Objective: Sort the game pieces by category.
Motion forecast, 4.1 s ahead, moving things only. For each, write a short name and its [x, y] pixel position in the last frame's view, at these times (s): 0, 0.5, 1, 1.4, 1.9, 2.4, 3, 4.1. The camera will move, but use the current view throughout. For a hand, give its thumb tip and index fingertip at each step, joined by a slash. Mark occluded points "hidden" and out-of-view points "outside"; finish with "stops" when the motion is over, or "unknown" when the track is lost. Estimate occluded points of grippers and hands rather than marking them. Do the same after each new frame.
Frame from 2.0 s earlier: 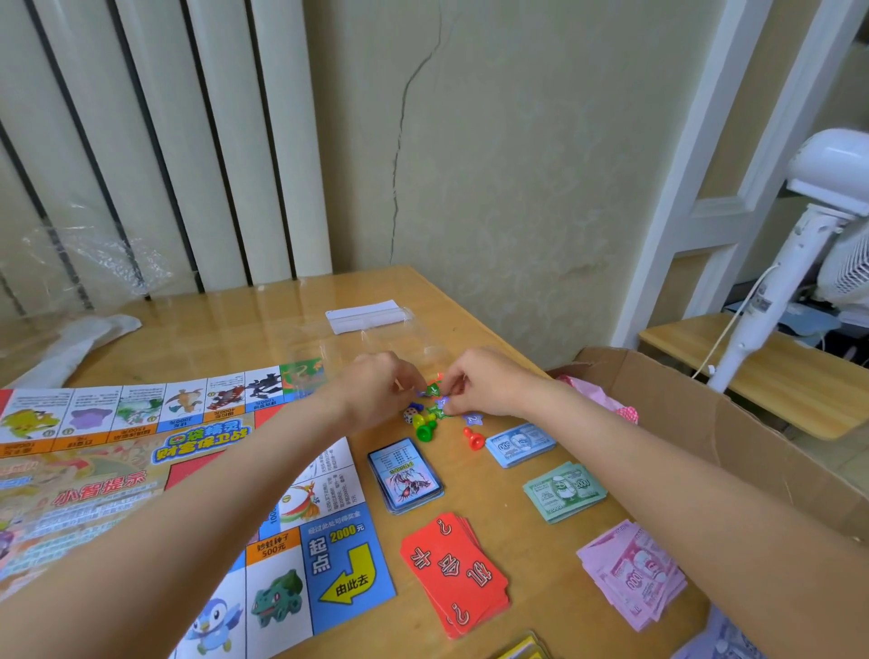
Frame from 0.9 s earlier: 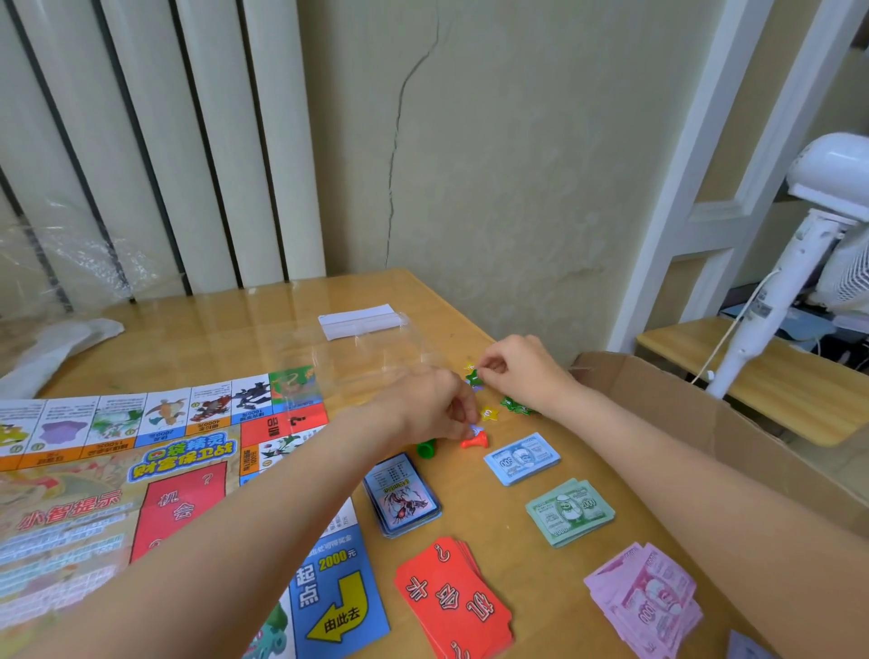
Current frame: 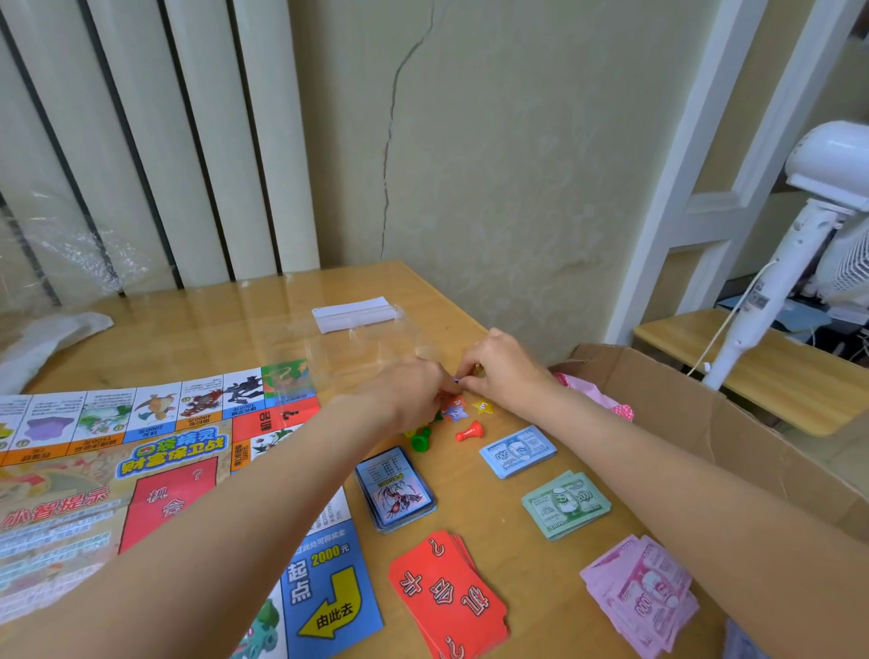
yellow star token: [485, 406] [478, 406] [470, 385] [480, 369] [476, 368] hidden hidden hidden
left hand: [438, 391]/[462, 383] [426, 388]/[460, 388] [418, 396]/[455, 402] [424, 391]/[454, 398] [414, 396]/[453, 405] [405, 375]/[438, 359] [379, 376]/[399, 376] [367, 391]/[408, 387]
right hand: [456, 379]/[452, 373] [478, 411]/[479, 405] [467, 392]/[470, 382] [474, 381]/[477, 357] [468, 362]/[461, 353] [488, 355]/[447, 375] [410, 403]/[399, 389] [424, 384]/[426, 373]

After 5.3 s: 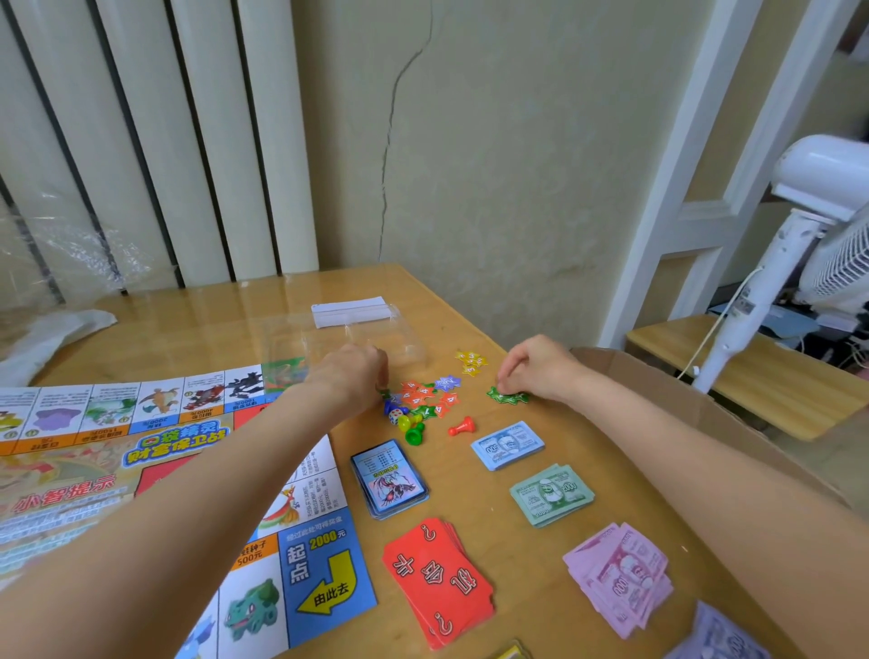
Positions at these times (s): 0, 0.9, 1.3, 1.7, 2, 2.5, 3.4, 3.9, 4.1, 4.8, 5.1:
green star token: [384, 393] [380, 390] [389, 374] [402, 377] [400, 367] [452, 365] hidden hidden hidden hidden hidden
left hand: [368, 382]/[381, 379] [373, 390]/[375, 374] [383, 374]/[384, 368] [400, 378]/[395, 370] [396, 370]/[391, 366] [438, 367]/[446, 362] [358, 371]/[382, 369] [385, 380]/[421, 371] [376, 375]/[415, 365] [377, 386]/[381, 379] [377, 364]/[387, 351]
right hand: [496, 386]/[493, 382] [418, 406]/[412, 395] [419, 399]/[414, 386] [427, 386]/[419, 381] [434, 367]/[428, 363] [456, 364]/[455, 363] [433, 377]/[433, 373] [430, 383]/[425, 379] [430, 384]/[425, 380] [423, 391]/[418, 384] [415, 354]/[411, 362]

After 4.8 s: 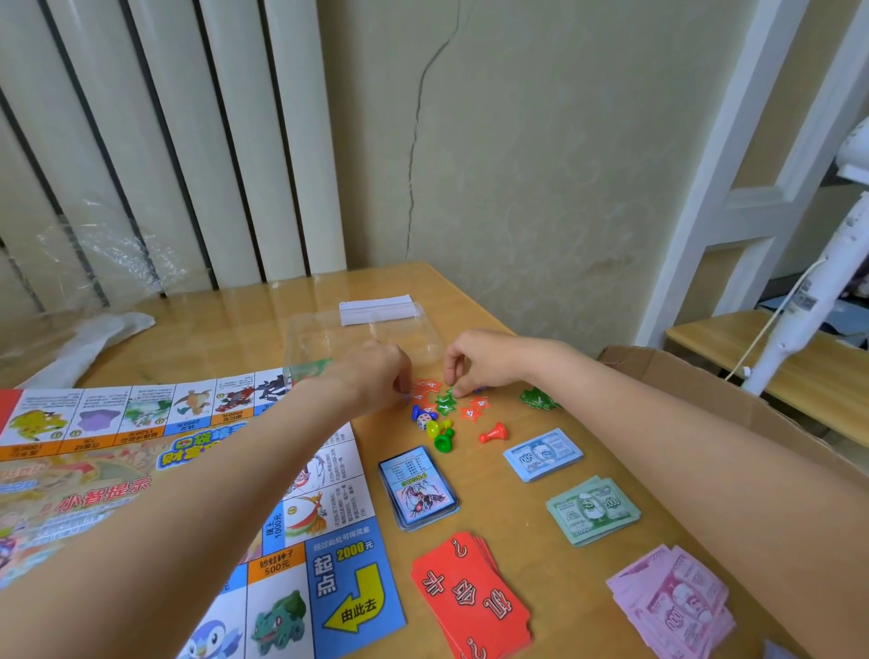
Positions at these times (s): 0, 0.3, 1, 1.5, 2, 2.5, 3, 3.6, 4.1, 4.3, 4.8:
pale blue star token: [478, 385] [478, 385] [478, 385] [478, 385] [475, 385] [529, 377] [522, 364] hidden hidden hidden hidden
left hand: [405, 389]/[409, 382] [404, 367]/[415, 353] [428, 369]/[434, 362] [452, 385]/[457, 375] [453, 383]/[457, 373] [475, 378]/[470, 359] [502, 354]/[508, 357] [478, 377]/[477, 368] [478, 380]/[472, 365] [484, 386]/[478, 367] [441, 375]/[452, 368]
right hand: [451, 394]/[446, 387] [443, 356]/[439, 364] [538, 379]/[541, 383] [487, 373]/[467, 363] [484, 386]/[473, 379] [537, 373]/[530, 374] [528, 360]/[524, 357] [538, 408]/[532, 396] [538, 361]/[531, 371] [521, 368]/[515, 376] [478, 385]/[470, 375]

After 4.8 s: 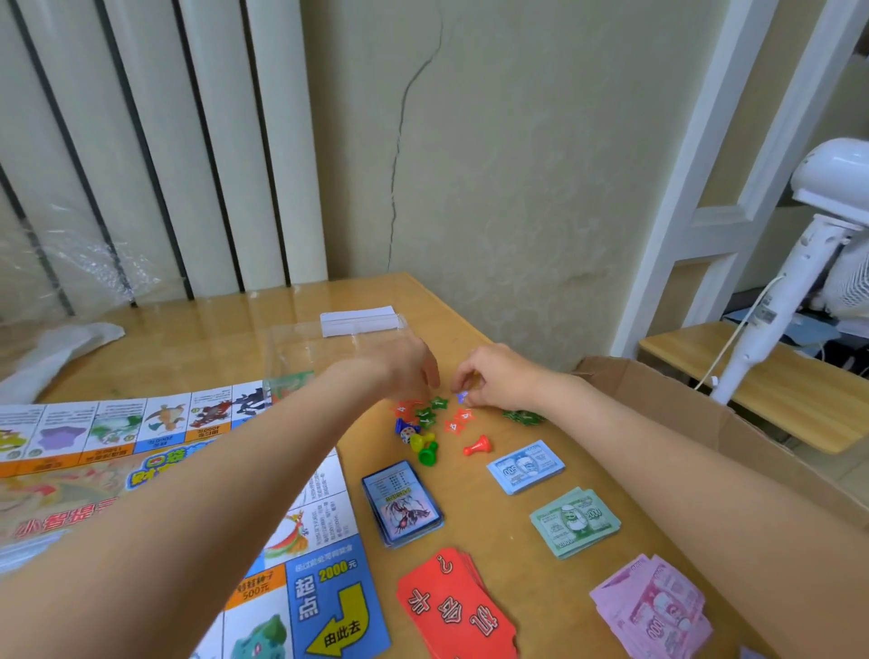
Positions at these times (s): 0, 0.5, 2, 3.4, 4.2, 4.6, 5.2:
left hand: [425, 387]/[435, 380] [475, 395]/[453, 386] [509, 403]/[519, 397] [432, 412]/[429, 393] [460, 370]/[459, 357] [424, 391]/[429, 380] [415, 384]/[429, 388]
right hand: [462, 397]/[453, 387] [488, 364]/[472, 373] [537, 402]/[532, 402] [448, 407]/[440, 398] [469, 362]/[470, 364] [509, 387]/[507, 389] [484, 375]/[444, 394]

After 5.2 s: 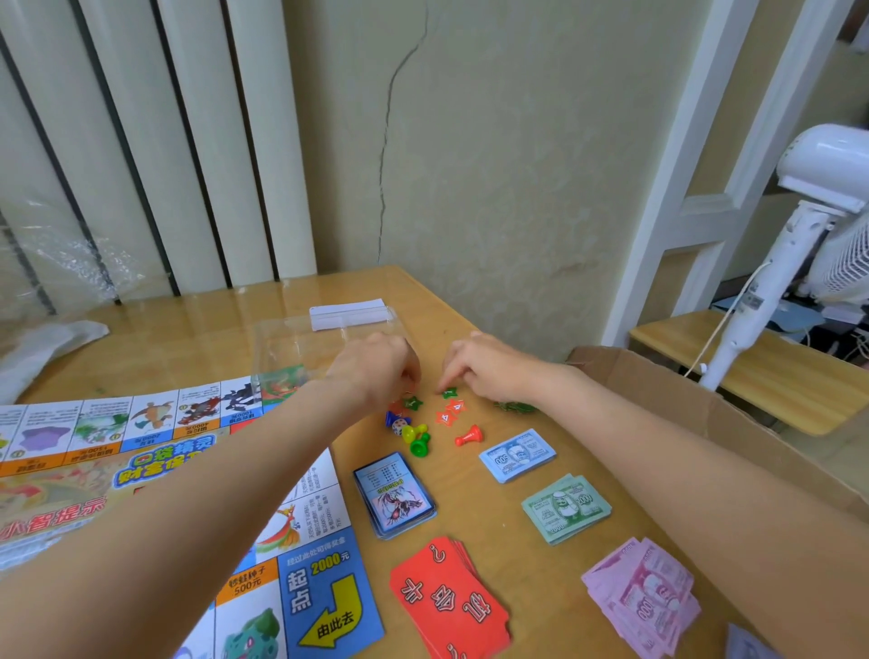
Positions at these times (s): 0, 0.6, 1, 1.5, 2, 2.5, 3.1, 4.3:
green star token: [449, 393] [482, 395] [482, 395] [495, 395] [511, 396] [509, 397] hidden hidden
green star token: [413, 402] [413, 402] [470, 397] [488, 398] [500, 397] [512, 400] hidden hidden
bunch of red star tokens: [399, 392] [399, 392] [399, 392] [399, 392] [399, 392] [399, 392] [400, 393] [429, 384]
left hand: [406, 375]/[420, 379] [398, 367]/[433, 368] [409, 376]/[460, 381] [430, 396]/[466, 405] [467, 393]/[484, 374] [477, 395]/[499, 381] [387, 383]/[400, 382] [423, 382]/[416, 371]
right hand: [475, 365]/[436, 386] [497, 356]/[447, 376] [503, 366]/[451, 384] [518, 374]/[472, 392] [520, 413]/[504, 377] [520, 414]/[501, 382] [436, 424]/[434, 392] [437, 393]/[425, 375]

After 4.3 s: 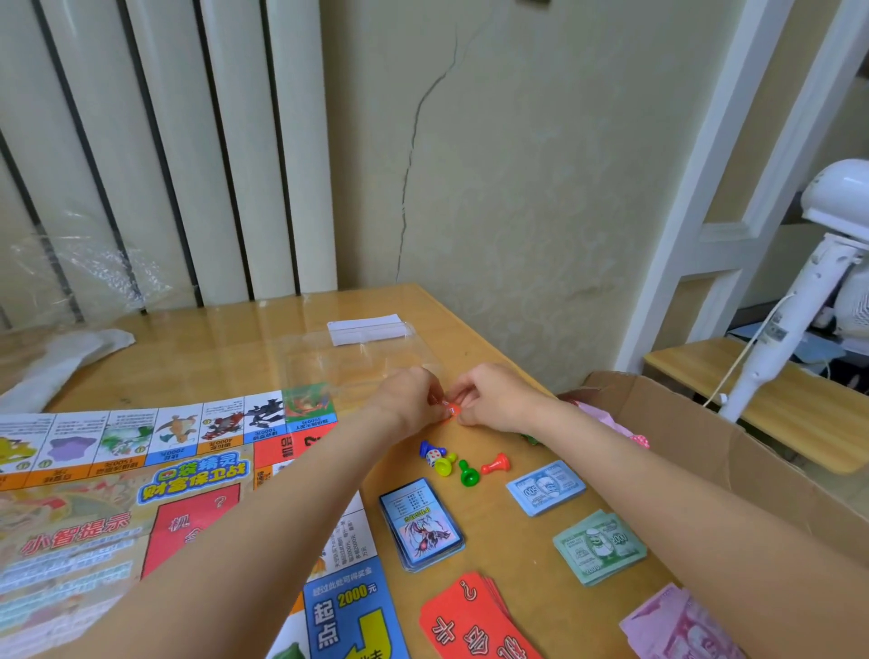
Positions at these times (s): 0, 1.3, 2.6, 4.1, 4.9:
bunch of red star tokens: [452, 408] [478, 417] [473, 402] [498, 412] [519, 415]
left hand: [447, 405]/[438, 392] [423, 414]/[478, 403] [440, 406]/[477, 394] [491, 411]/[513, 395] [487, 390]/[503, 378]
right hand: [461, 417]/[448, 397] [539, 364]/[508, 375] [498, 415]/[486, 400] [532, 432]/[529, 424] [516, 417]/[518, 398]

